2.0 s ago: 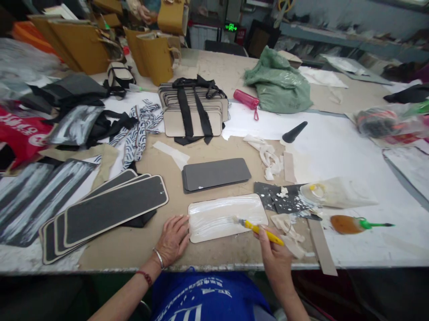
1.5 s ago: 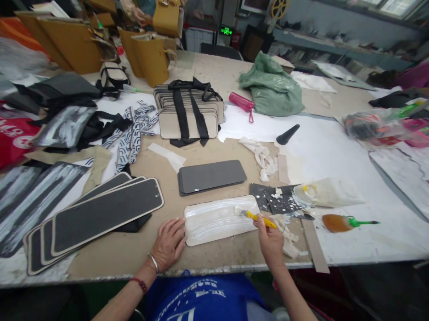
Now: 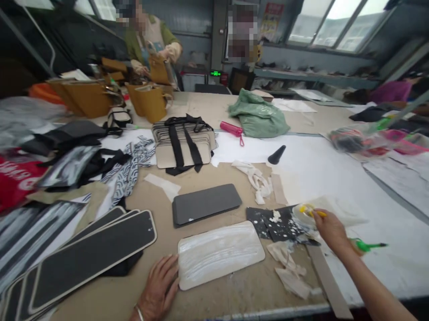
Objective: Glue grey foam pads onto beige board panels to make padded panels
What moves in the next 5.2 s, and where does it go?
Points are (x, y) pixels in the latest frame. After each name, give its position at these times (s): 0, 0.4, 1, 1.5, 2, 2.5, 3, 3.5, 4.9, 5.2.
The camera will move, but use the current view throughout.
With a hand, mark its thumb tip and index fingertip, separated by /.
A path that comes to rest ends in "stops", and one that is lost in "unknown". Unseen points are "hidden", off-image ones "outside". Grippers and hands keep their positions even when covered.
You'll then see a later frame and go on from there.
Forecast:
yellow-handled glue brush: (315, 212) (306, 213) stops
grey foam pad: (208, 202) (208, 202) (205, 202) (208, 187) (216, 256) (217, 277) (220, 258) (220, 255) stops
left hand: (173, 280)/(180, 268) (173, 254)/(176, 243) (179, 220)/(182, 219) (169, 186)/(171, 184) (166, 232)/(167, 240) (169, 259)/(172, 265) (178, 253)/(173, 267) (181, 251)/(180, 261) stops
right hand: (312, 212)/(311, 211) (322, 220)/(320, 217) (231, 208)/(228, 202) (241, 184)/(242, 186) (255, 229)/(259, 241) (253, 253)/(253, 256) (253, 237)/(260, 244) (251, 232)/(256, 238) stops

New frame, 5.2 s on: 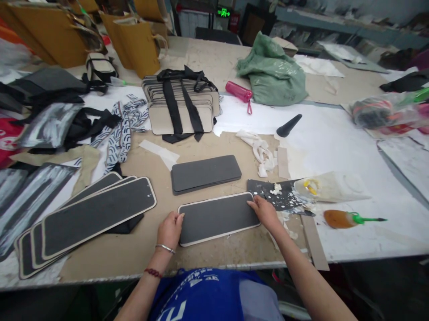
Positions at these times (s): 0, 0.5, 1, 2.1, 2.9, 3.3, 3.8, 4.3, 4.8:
left hand: (182, 215)/(180, 222) (181, 215)/(180, 222) (181, 215)/(180, 222) (181, 216)/(181, 222) (207, 224)/(204, 204) (208, 224)/(205, 206) (207, 225)/(204, 205) (195, 218)/(192, 201) (184, 216)/(185, 215)
right hand: (250, 202)/(254, 206) (250, 202)/(254, 205) (249, 201)/(255, 205) (249, 202)/(256, 206) (249, 202)/(256, 206) (207, 215)/(211, 195) (228, 208)/(233, 189) (232, 205)/(233, 190) (251, 205)/(253, 202)

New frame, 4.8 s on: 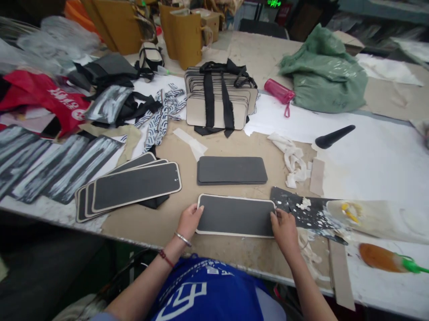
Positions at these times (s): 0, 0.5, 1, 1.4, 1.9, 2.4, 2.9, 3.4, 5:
beige board panel: (236, 217) (224, 217) (223, 217) (223, 217) (223, 217) (222, 216) (222, 216) (222, 216) (109, 189)
grey foam pad: (236, 216) (224, 216) (223, 216) (223, 216) (224, 218) (222, 216) (222, 216) (222, 216) (109, 189)
left hand: (206, 208)/(206, 207) (195, 204)/(193, 207) (194, 204)/(193, 207) (194, 204)/(193, 206) (193, 202)/(192, 207) (199, 206)/(199, 198) (216, 221)/(216, 203) (215, 221)/(215, 202) (110, 191)/(111, 196)
right hand: (273, 214)/(275, 211) (266, 224)/(269, 223) (262, 226)/(265, 229) (262, 226)/(266, 229) (261, 225)/(266, 229) (246, 211)/(247, 207) (224, 212)/(225, 198) (270, 222)/(268, 222) (222, 189)/(222, 200)

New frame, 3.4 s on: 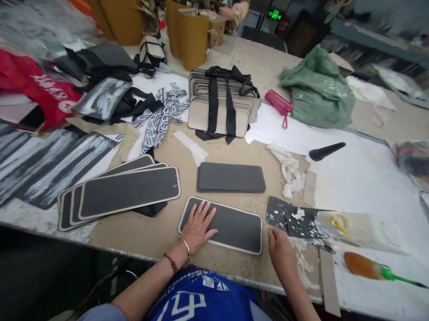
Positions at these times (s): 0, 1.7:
beige board panel: (222, 226) (104, 195)
grey foam pad: (222, 226) (104, 195)
left hand: (214, 229)/(215, 210) (104, 197)/(104, 202)
right hand: (269, 232)/(266, 232) (224, 198)/(223, 208)

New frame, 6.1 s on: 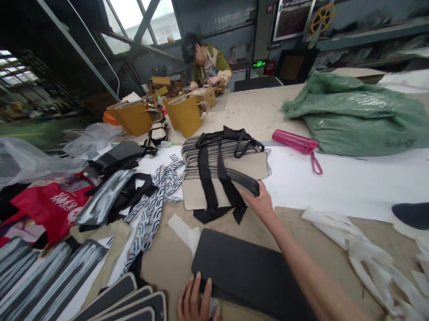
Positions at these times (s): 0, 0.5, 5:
small stack of beige board panels: (220, 187) (239, 182) hidden
right hand: (241, 191)/(248, 183) (267, 186)/(270, 178) unknown

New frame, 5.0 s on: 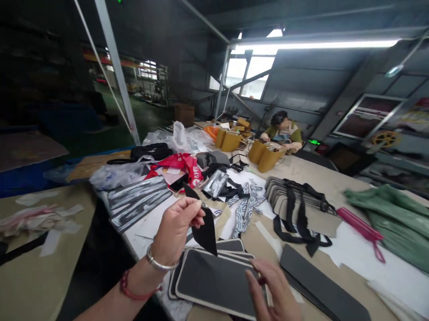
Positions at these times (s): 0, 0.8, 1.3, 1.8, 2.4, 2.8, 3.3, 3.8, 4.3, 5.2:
grey foam pad with glue-coated back: (203, 223) outside hidden outside outside outside outside outside outside outside
left hand: (203, 203)/(200, 209) outside unknown

